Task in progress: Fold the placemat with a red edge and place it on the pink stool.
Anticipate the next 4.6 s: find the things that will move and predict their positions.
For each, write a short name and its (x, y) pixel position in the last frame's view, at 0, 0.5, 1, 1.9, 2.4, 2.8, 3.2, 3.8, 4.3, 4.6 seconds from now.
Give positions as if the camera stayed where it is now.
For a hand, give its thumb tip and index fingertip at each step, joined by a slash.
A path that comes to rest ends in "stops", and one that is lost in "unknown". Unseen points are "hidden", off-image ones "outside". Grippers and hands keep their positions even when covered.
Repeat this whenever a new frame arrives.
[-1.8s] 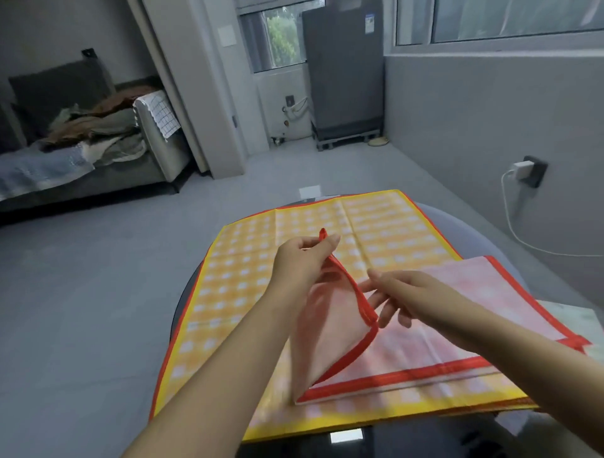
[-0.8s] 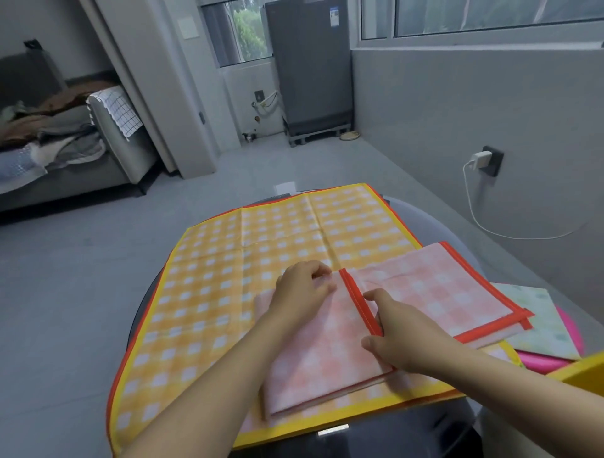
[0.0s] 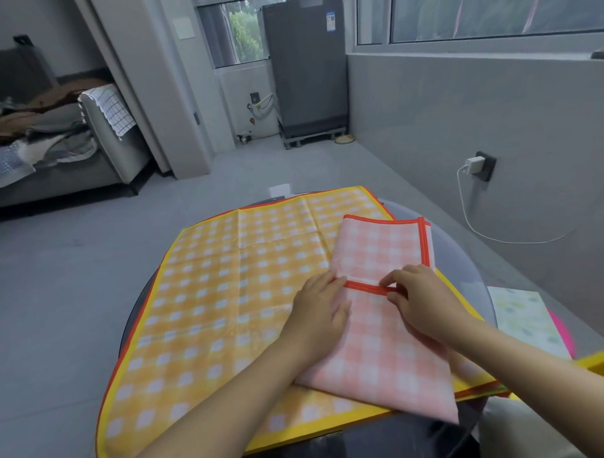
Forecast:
pink checked placemat with red edge: (380, 314) (371, 306) (381, 306) (376, 299) (379, 309) (385, 335) (387, 336) (380, 337) (386, 331) (403, 314)
left hand: (348, 295)/(344, 268) (354, 306)/(338, 273) (355, 293)/(342, 279) (329, 262)/(328, 268) (306, 258)/(321, 274) (330, 284)/(336, 285) (355, 296)/(347, 274) (346, 311)/(329, 279) (339, 295)/(316, 282) (348, 256)/(342, 256)
right hand: (387, 286)/(378, 277) (381, 320)/(368, 279) (398, 298)/(398, 267) (410, 264)/(414, 272) (425, 247)/(412, 263) (412, 277)/(410, 272) (402, 294)/(400, 271) (405, 312)/(407, 270) (422, 290)/(433, 286) (460, 255)/(464, 264)

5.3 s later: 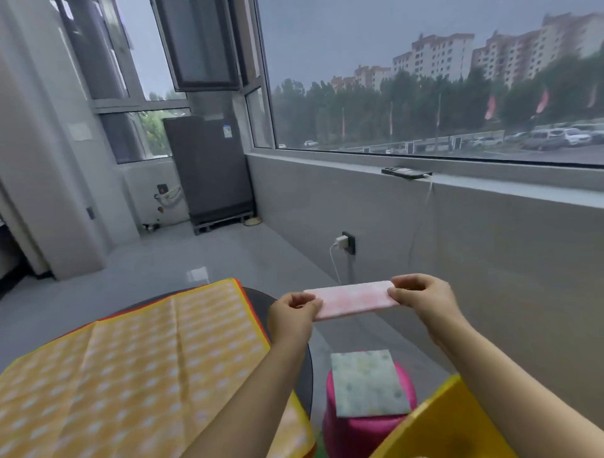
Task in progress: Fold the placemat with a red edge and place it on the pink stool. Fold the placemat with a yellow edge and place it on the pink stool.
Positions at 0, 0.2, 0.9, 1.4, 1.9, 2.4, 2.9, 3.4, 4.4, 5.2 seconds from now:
pink checked placemat with red edge: (351, 299) (378, 307) (366, 357) (363, 378) (364, 379) (370, 376) stops
yellow checked placemat with yellow edge: (142, 378) (142, 378) (142, 378) (142, 378) (142, 378) (142, 378) (142, 378) (142, 378) (171, 398) (171, 401)
left hand: (319, 301)/(314, 299) (346, 312)/(337, 306) (344, 372)/(333, 361) (343, 395)/(336, 384) (344, 396)/(337, 385) (362, 353)/(358, 338) (216, 350)/(226, 332) outside/(109, 439) outside outside
right hand: (389, 292)/(390, 282) (412, 306)/(415, 292) (397, 368)/(398, 353) (394, 394)/(396, 377) (398, 397)/(398, 381) (384, 348)/(379, 338) (259, 343)/(251, 330) outside/(127, 446) outside outside

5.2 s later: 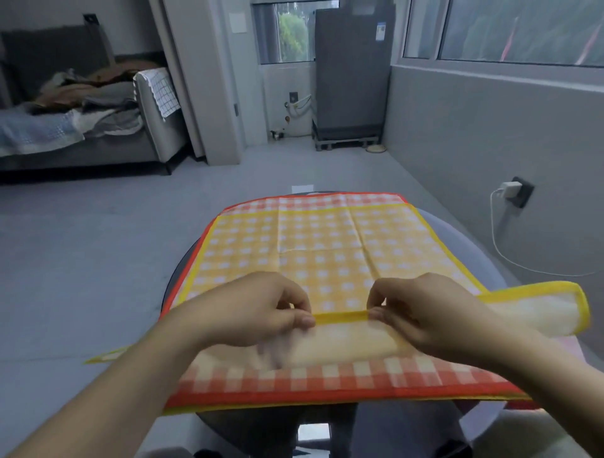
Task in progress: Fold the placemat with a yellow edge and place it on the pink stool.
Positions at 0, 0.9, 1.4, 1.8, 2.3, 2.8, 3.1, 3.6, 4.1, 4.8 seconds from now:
yellow checked placemat with yellow edge: (326, 283) (325, 298) (327, 289) (331, 289) (328, 286) (321, 286) (320, 283) (317, 286) (325, 292) (329, 277)
left hand: (319, 316)/(305, 333) (305, 268)/(303, 269) (326, 299)/(324, 277) (328, 309)/(325, 273) (328, 308)/(323, 273) (276, 303)/(277, 272) (253, 300)/(252, 271) (283, 229)/(282, 226) (295, 219)/(291, 219) (285, 201)/(283, 198)
right hand: (366, 305)/(365, 306) (343, 267)/(343, 264) (342, 290)/(336, 288) (387, 301)/(372, 269) (363, 292)/(354, 261) (338, 295)/(326, 265) (334, 295)/(326, 265) (334, 228)/(335, 220) (347, 214)/(350, 215) (367, 189)/(367, 192)

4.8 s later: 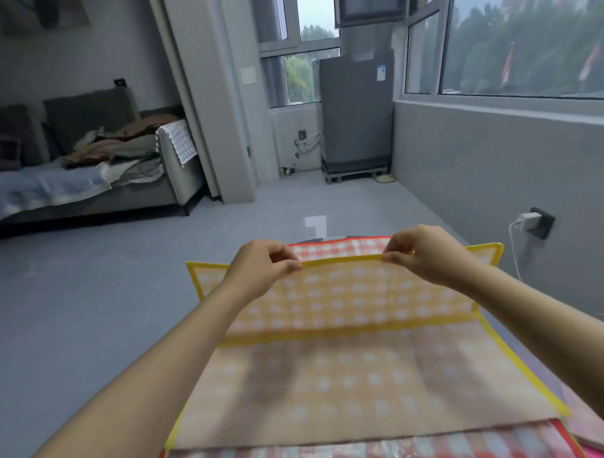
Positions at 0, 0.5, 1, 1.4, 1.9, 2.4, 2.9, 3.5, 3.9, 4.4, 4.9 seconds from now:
yellow checked placemat with yellow edge: (349, 345) (353, 381) (349, 378) (347, 380) (351, 380) (348, 380) (343, 381) (343, 382) (353, 379) stops
left hand: (301, 265)/(299, 265) (309, 400)/(309, 405) (318, 437)/(314, 441) (333, 394)/(319, 409) (341, 358)/(335, 324) (342, 357)/(335, 322) (334, 355)/(332, 323) (255, 360)/(253, 328) (250, 360)/(239, 328) (224, 346)/(214, 320) (224, 312)/(223, 315)
right hand: (381, 251)/(382, 252) (407, 389)/(412, 393) (414, 430)/(420, 426) (388, 400)/(393, 396) (359, 352)/(350, 319) (421, 332)/(425, 303) (334, 354)/(334, 321) (330, 361)/(331, 323) (288, 392)/(286, 349) (283, 424)/(281, 352) (284, 427)/(283, 354)

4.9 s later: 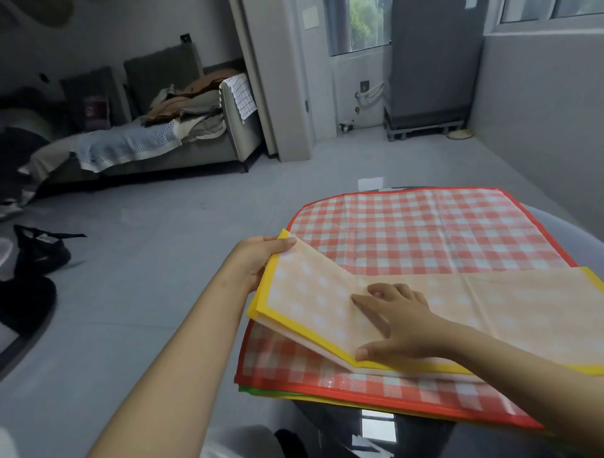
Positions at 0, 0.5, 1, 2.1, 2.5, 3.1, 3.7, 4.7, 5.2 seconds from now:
yellow checked placemat with yellow edge: (425, 316) (479, 332) (490, 326) (489, 322) (486, 314) (494, 322) (490, 322) (506, 347) (506, 357)
left hand: (295, 243)/(293, 247) (398, 221)/(391, 229) (455, 269)/(433, 270) (450, 306)/(438, 288) (462, 315)/(452, 278) (455, 289)/(451, 294) (434, 267)/(433, 274) (424, 260)/(433, 286) (452, 286)/(455, 289)
right hand: (352, 351)/(350, 290) (424, 289)/(420, 290) (460, 303)/(463, 318) (506, 298)/(495, 290) (493, 328)/(473, 286) (519, 314)/(516, 289) (539, 288)/(551, 298) (559, 287)/(549, 296) (544, 303)/(539, 295)

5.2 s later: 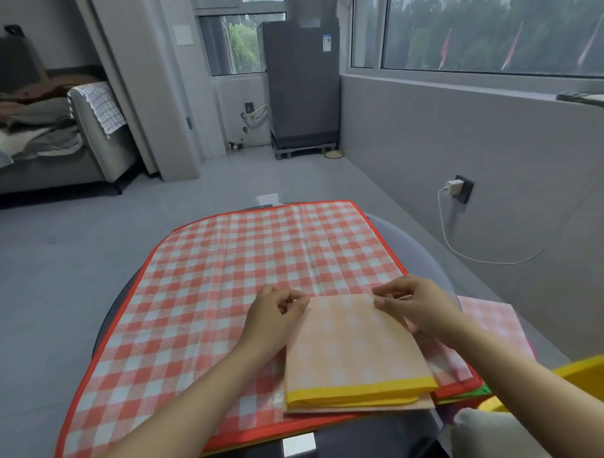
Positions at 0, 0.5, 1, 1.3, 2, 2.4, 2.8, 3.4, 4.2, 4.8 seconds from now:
yellow checked placemat with yellow edge: (351, 351) (353, 355) (344, 352) (350, 350) (394, 287) (492, 238) (554, 246) (499, 301) (484, 330) (483, 330)
left hand: (306, 296)/(309, 298) (334, 318)/(333, 287) (304, 318)/(286, 289) (309, 320)/(286, 307) (351, 221)/(342, 237) (456, 213)/(454, 216) (511, 240)/(507, 234) (464, 302)/(456, 291) (451, 339)/(445, 328) (455, 339)/(447, 329)
right hand: (373, 297)/(372, 289) (357, 312)/(355, 286) (377, 318)/(388, 285) (376, 312)/(392, 301) (443, 228)/(437, 237) (554, 216)/(546, 217) outside (544, 325)/(542, 310) (524, 357)/(522, 341) (526, 356)/(523, 343)

